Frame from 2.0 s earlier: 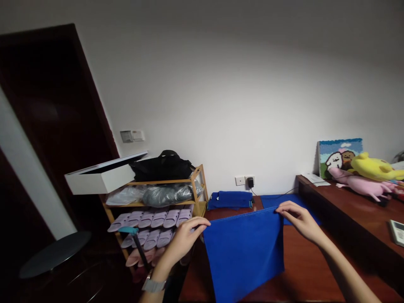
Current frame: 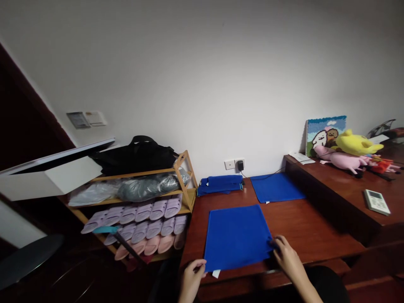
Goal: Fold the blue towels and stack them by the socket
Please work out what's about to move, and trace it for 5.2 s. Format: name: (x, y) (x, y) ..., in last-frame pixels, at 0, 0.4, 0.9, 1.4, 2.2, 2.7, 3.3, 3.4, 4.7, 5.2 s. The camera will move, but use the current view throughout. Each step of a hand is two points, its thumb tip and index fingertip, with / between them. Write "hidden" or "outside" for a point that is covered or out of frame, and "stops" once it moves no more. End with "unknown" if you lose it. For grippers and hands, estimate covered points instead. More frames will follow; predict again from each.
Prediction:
left hand: (207, 260)/(206, 261) (214, 253)/(218, 247) (222, 258)/(222, 242) (220, 260)/(222, 244) (232, 217)/(230, 209) (219, 217)/(217, 210) (251, 215)/(252, 208) (254, 215)/(254, 209) (219, 217)/(215, 209) (224, 212)/(221, 206)
right hand: (274, 248)/(269, 244) (270, 251)/(266, 239) (265, 239)/(263, 229) (253, 214)/(254, 205) (254, 214)/(255, 206) (254, 214)/(255, 206) (254, 216)/(255, 207) (254, 216)/(255, 207) (253, 214)/(254, 205) (252, 213)/(254, 204)

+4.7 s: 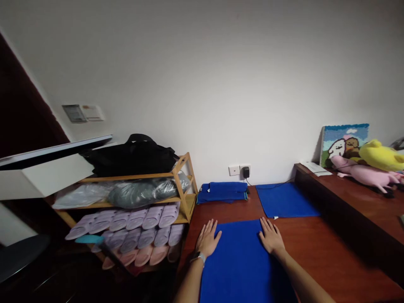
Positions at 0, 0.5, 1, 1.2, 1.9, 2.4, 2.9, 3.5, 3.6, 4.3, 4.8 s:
left hand: (220, 231)/(217, 221) (227, 226)/(223, 218) (261, 230)/(256, 220) (244, 230)/(238, 220) (222, 230)/(217, 221) (233, 227)/(228, 216) (262, 232)/(258, 220) (223, 231)/(217, 221) (223, 231)/(217, 221) (263, 234)/(258, 224) (225, 240)/(217, 228)

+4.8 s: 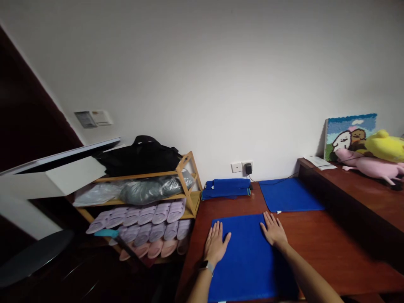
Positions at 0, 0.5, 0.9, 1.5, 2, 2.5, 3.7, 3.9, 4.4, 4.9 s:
left hand: (228, 234)/(220, 223) (228, 234)/(221, 223) (241, 234)/(235, 222) (237, 247)/(229, 233) (222, 251)/(214, 237) (222, 245)/(214, 231) (224, 262)/(215, 246) (224, 262)/(215, 246) (230, 261)/(224, 243) (276, 271)/(271, 249)
right hand: (260, 224)/(263, 213) (266, 237)/(267, 225) (265, 237)/(266, 224) (265, 237)/(267, 224) (268, 244)/(270, 230) (265, 244)/(267, 231) (268, 248)/(270, 234) (271, 260)/(272, 243) (271, 262)/(272, 245) (272, 265)/(268, 248)

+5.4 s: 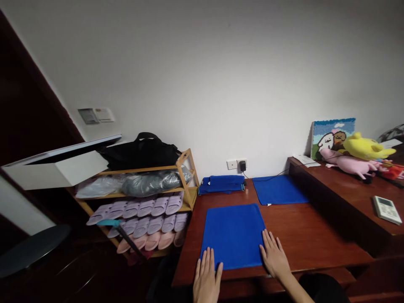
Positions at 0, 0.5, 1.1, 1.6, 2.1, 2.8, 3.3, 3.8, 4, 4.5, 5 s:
left hand: (221, 264)/(214, 247) (218, 266)/(213, 248) (221, 262)/(215, 245) (262, 260)/(257, 240) (217, 270)/(215, 255) unknown
right hand: (261, 245)/(262, 231) (262, 256)/(263, 240) (263, 254)/(262, 240) (264, 257)/(263, 241) (263, 256)/(263, 240) (264, 259)/(266, 243) (265, 261)/(266, 245) (266, 262)/(264, 246) (266, 261)/(266, 245) (265, 254)/(263, 238) (259, 237)/(259, 226)

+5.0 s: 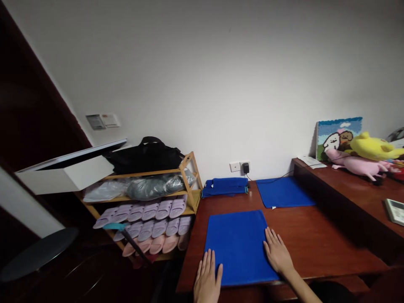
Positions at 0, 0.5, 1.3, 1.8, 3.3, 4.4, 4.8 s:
left hand: (218, 268)/(213, 251) (269, 244)/(265, 230) (219, 240)/(211, 231) (218, 240)/(211, 231) (223, 228)/(216, 220) (261, 218)/(258, 210) (233, 217)/(228, 211)
right hand: (264, 243)/(264, 230) (265, 245)/(263, 232) (263, 242)/(265, 230) (259, 230)/(261, 220) (257, 222)/(259, 214) (259, 223)/(257, 212) (256, 219)/(259, 211)

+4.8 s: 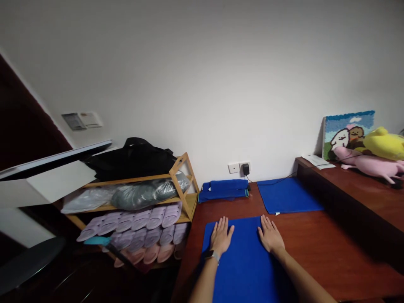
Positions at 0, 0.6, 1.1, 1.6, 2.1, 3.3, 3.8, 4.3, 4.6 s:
left hand: (233, 226)/(227, 218) (220, 227)/(214, 219) (231, 224)/(226, 214) (252, 232)/(249, 220) (215, 234)/(209, 225) (225, 231)/(220, 220) (247, 245)/(241, 231) (222, 251)/(213, 238) (221, 250)/(213, 237)
right hand: (259, 227)/(262, 217) (259, 228)/(262, 217) (258, 227)/(261, 216) (259, 228)/(261, 217) (259, 228)/(262, 217) (258, 234)/(261, 223) (260, 235)/(262, 223) (260, 236)/(263, 224) (263, 247)/(265, 234)

